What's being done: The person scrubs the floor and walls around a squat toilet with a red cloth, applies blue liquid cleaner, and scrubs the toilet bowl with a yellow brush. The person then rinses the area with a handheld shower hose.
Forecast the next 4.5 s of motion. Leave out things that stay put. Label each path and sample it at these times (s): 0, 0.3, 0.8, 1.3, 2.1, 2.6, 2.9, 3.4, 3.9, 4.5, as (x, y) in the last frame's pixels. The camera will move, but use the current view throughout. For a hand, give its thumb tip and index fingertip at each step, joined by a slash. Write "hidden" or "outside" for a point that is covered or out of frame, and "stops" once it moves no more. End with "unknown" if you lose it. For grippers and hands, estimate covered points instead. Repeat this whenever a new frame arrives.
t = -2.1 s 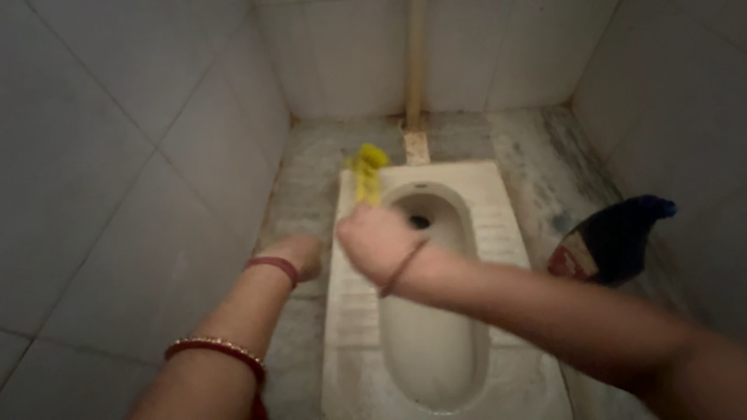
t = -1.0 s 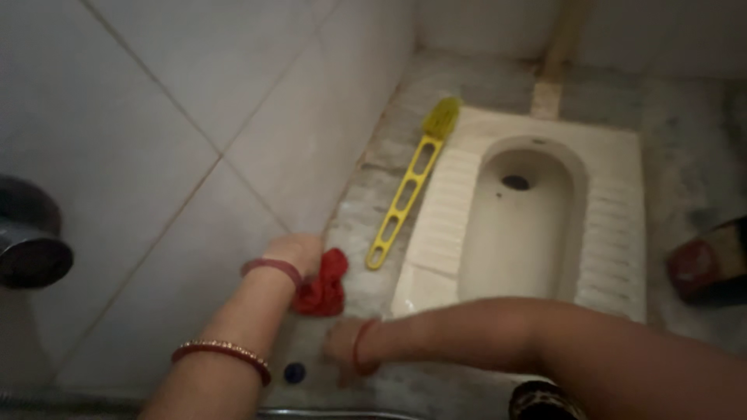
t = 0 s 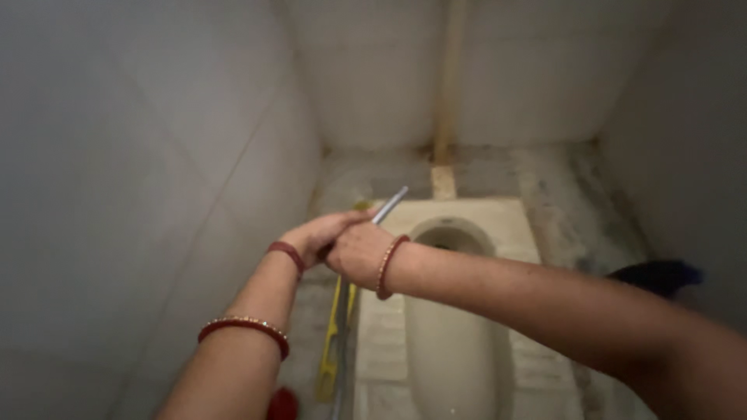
flexible metal shower hose: (345, 292) (372, 238) (445, 50) hidden hidden hidden hidden hidden hidden hidden
left hand: (370, 213)/(373, 237) (386, 192)/(392, 207) outside/(457, 43) unknown
right hand: (362, 277)/(347, 270) (382, 244)/(371, 247) outside unknown

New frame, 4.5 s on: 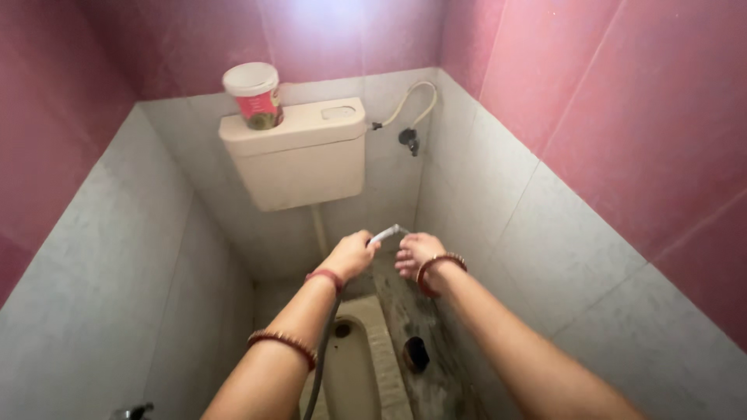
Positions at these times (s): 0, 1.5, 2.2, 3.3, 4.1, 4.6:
flexible metal shower hose: (331, 315) (355, 195) (361, 250) (441, 268) (423, 282) (407, 274)
left hand: (378, 242)/(371, 243) (363, 187)/(359, 199) (378, 229)/(361, 214) (421, 319)/(411, 328) (397, 317)/(377, 334) (379, 305)/(354, 325)
right hand: (403, 245)/(404, 243) (396, 186)/(397, 178) (385, 192)/(385, 190) (477, 167)/(474, 167) (477, 178)/(472, 176) (462, 169)/(457, 166)

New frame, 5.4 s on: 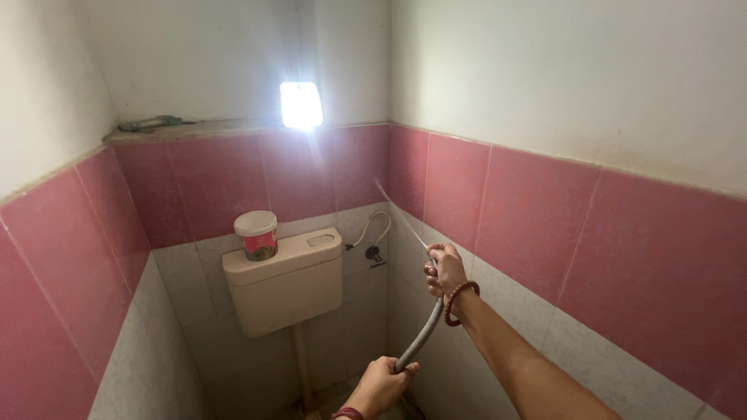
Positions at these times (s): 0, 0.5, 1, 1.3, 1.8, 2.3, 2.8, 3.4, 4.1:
flexible metal shower hose: (424, 334) (423, 329) (426, 331) (422, 340) (391, 346) (404, 350) (409, 348) (404, 348) (402, 349)
left hand: (416, 366)/(403, 390) (415, 360)/(401, 383) (412, 363)/(404, 383) (399, 388)/(390, 406) (344, 394)/(343, 402) (356, 396)/(360, 394) (361, 396)/(366, 399) (356, 393)/(362, 393) (358, 389)/(356, 393)
right hand: (435, 252)/(432, 250) (438, 250)/(435, 247) (442, 251)/(438, 262) (443, 243)/(444, 256) (430, 259)/(435, 274) (440, 262)/(442, 275) (436, 257)/(440, 269) (431, 259)/(434, 271) (423, 259)/(426, 273)

